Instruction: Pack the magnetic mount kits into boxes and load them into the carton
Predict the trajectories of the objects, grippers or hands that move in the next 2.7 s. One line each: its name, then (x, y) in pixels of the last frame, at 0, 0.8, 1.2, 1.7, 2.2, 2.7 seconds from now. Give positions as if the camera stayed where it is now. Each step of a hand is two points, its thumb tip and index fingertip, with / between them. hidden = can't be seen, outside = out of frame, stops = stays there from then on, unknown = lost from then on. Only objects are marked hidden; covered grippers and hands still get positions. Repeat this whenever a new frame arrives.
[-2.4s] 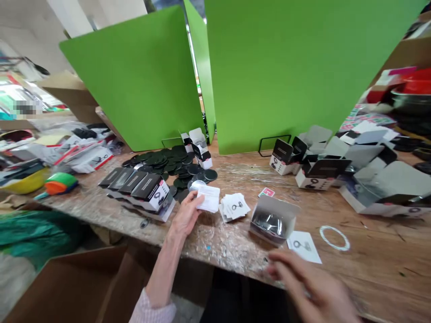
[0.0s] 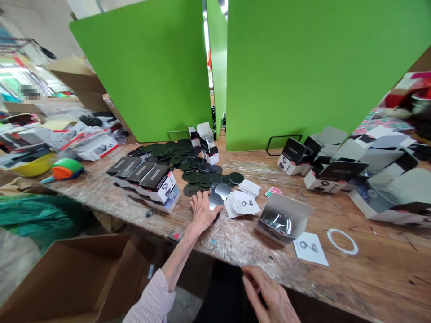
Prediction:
black round disc: hidden (249, 260) (237, 242) (233, 229) (278, 226) hidden
white instruction leaflet: hidden (237, 200) (218, 195) (228, 215) hidden hidden
left hand: (218, 205)/(212, 195) (234, 202)/(232, 197) (211, 197)/(208, 198) (224, 225)/(221, 224) (281, 219)/(274, 204) (281, 232)/(272, 212)
right hand: (254, 282)/(244, 272) (253, 257)/(249, 248) (242, 235)/(238, 231) (237, 229)/(242, 224) (308, 224)/(289, 212) (287, 231)/(270, 213)

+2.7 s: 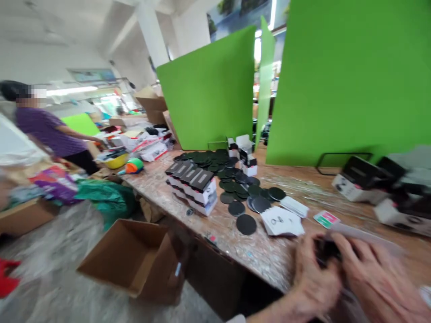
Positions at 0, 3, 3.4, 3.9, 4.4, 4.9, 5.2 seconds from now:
black and white mount kit box: (333, 253) (177, 189) stops
black and white mount kit box: (407, 208) (407, 208) (408, 205) (331, 293) (285, 253) (301, 248) (301, 248)
white instruction leaflet: hidden hidden hidden hidden (272, 214) (294, 204) (320, 210)
left hand: (337, 261)/(323, 236) (233, 231)/(236, 227) (270, 244)/(275, 242) (312, 304)/(328, 268) (291, 279)/(277, 239) (277, 228)/(274, 213) (261, 207)/(261, 197)
right hand: (345, 261)/(321, 235) (417, 233)/(405, 220) outside/(428, 207) (368, 266)/(339, 246) (275, 223)/(272, 223) (306, 198)/(304, 207) (337, 201)/(335, 213)

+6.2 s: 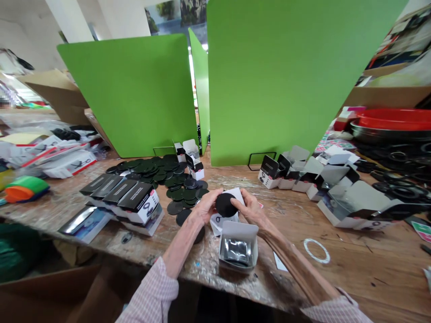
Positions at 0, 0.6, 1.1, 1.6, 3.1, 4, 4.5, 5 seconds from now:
black and white mount kit box: (238, 249) (238, 249) (238, 249) (238, 249) (239, 257) (121, 275) (104, 242) hidden
white instruction leaflet: (234, 196) (246, 195) (279, 195) hidden hidden hidden hidden hidden
black round disc: (226, 205) (239, 201) (262, 201) (236, 249) hidden hidden hidden hidden
shiny round disc: hidden (224, 193) (203, 208) stops
left hand: (226, 189)/(222, 196) (225, 203)/(227, 189) (219, 210)/(221, 207) (234, 254)/(229, 231) (233, 268)/(238, 252) (106, 286)/(108, 273) (121, 242)/(107, 233) (212, 263)/(217, 258)
right hand: (231, 199)/(232, 197) (243, 196)/(245, 199) (265, 199)/(266, 202) (250, 244)/(235, 234) (254, 269)/(242, 247) unknown

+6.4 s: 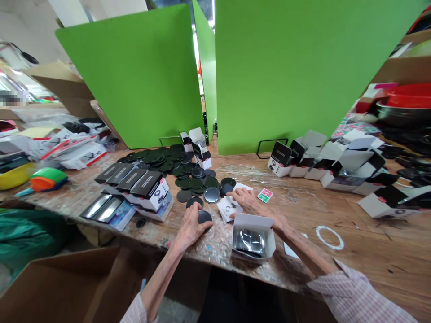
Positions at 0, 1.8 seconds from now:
right hand: (233, 213)/(230, 204) (274, 247)/(264, 228)

